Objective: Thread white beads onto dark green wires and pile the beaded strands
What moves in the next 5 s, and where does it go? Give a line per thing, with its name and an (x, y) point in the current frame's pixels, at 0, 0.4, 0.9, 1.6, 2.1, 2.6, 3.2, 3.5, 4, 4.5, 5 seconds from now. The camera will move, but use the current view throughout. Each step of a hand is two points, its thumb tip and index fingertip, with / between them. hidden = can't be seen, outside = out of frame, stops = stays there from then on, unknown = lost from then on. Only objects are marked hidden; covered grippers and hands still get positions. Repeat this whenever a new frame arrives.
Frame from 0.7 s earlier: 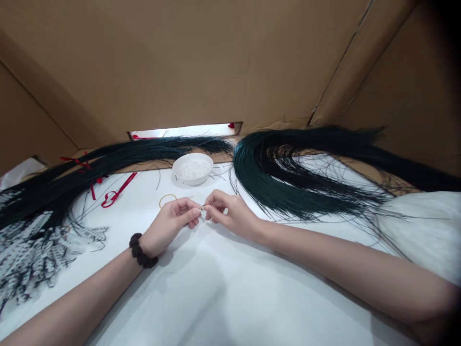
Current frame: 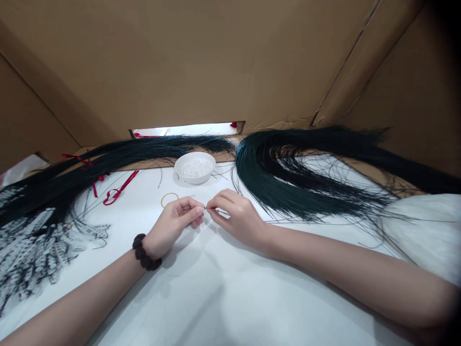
dark green wire: (207, 208) (207, 207) (207, 208) (207, 208) (207, 209) (207, 210) (208, 211) (209, 212) (215, 211) (221, 213) (221, 212)

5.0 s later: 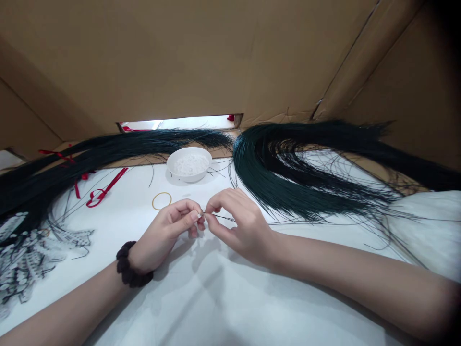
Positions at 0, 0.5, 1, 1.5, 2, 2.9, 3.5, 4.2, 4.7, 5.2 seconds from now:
dark green wire: (218, 216) (218, 217) (218, 215) (218, 215) (218, 216) (207, 214) stops
left hand: (202, 213)/(203, 221) (199, 212)/(201, 221) (200, 218)/(203, 215) (198, 217)/(200, 212) (200, 219)/(203, 217) (202, 216)/(201, 218) stops

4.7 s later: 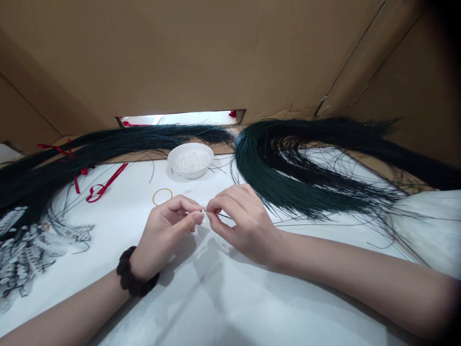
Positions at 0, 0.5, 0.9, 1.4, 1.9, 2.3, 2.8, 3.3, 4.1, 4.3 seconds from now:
left hand: (203, 212)/(199, 216) (202, 215)/(202, 216) (199, 216)/(199, 216) (200, 210)/(198, 209) (197, 215)/(202, 211) (196, 215)/(199, 210) (197, 215)/(200, 211) (197, 213)/(203, 211) (200, 215)/(208, 214) (197, 214)/(209, 212)

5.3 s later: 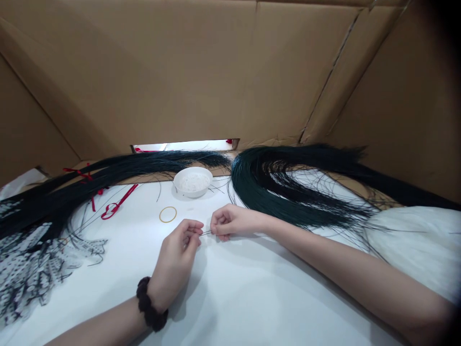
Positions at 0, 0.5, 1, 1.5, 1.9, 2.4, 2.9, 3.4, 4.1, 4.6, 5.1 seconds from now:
left hand: (198, 234)/(202, 230) (198, 231)/(200, 227) (200, 230)/(200, 225) (200, 230)/(200, 223) (200, 233)/(203, 230) (203, 232)/(202, 237) (201, 233)/(200, 239) (201, 230)/(201, 238) (203, 233)/(201, 242) (197, 224)/(197, 231) (192, 208)/(193, 210)
right hand: (212, 234)/(215, 237) (212, 231)/(213, 233) (208, 231)/(211, 233) (207, 231)/(210, 234) (207, 235)/(209, 238) (210, 235)/(210, 237) (212, 237)/(212, 238) (212, 237)/(211, 236) (207, 234)/(208, 240) (207, 229)/(208, 235) (206, 227)/(208, 230)

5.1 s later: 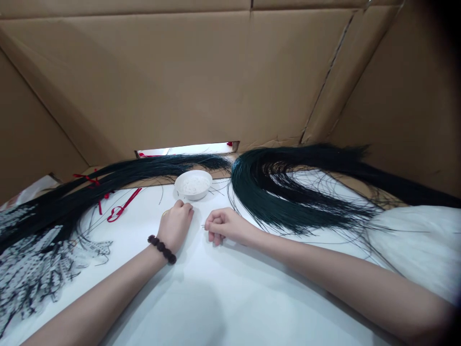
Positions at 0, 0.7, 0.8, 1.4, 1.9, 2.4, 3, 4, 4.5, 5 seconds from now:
small white bead: (192, 209) (204, 222) (203, 221) (204, 222) (204, 223) (203, 223) (204, 224) (204, 224) (203, 224) (204, 228)
left hand: (192, 210)/(193, 212) (205, 222)/(208, 224) (205, 222)/(209, 223) (206, 221)/(209, 221) (205, 221)/(207, 221) (205, 222)/(207, 223) (205, 222)/(206, 223) (206, 222)/(208, 224) (206, 222)/(206, 223) (207, 227)/(207, 226)

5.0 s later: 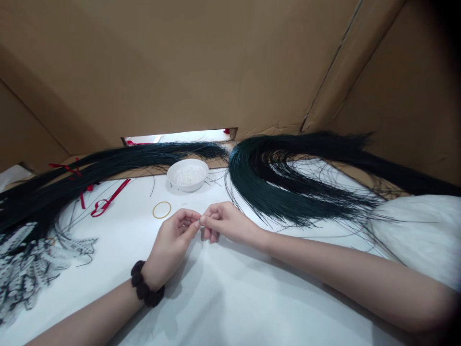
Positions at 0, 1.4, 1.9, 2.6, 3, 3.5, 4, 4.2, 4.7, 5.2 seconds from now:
left hand: (203, 221)/(203, 221) (195, 221)/(200, 219) (195, 221)/(201, 219) (194, 222)/(198, 220) (190, 224)/(198, 224) (191, 222)/(200, 223) (192, 223)/(196, 224) (192, 225)/(195, 226) (197, 233)/(200, 233) (197, 235)/(201, 233)
right hand: (201, 221)/(203, 227) (202, 225)/(202, 227) (197, 223)/(200, 225) (202, 226)/(203, 225) (211, 229)/(203, 224) (205, 230)/(202, 226) (207, 230)/(201, 226) (207, 229)/(202, 226) (202, 232)/(202, 235) (207, 236)/(205, 240)

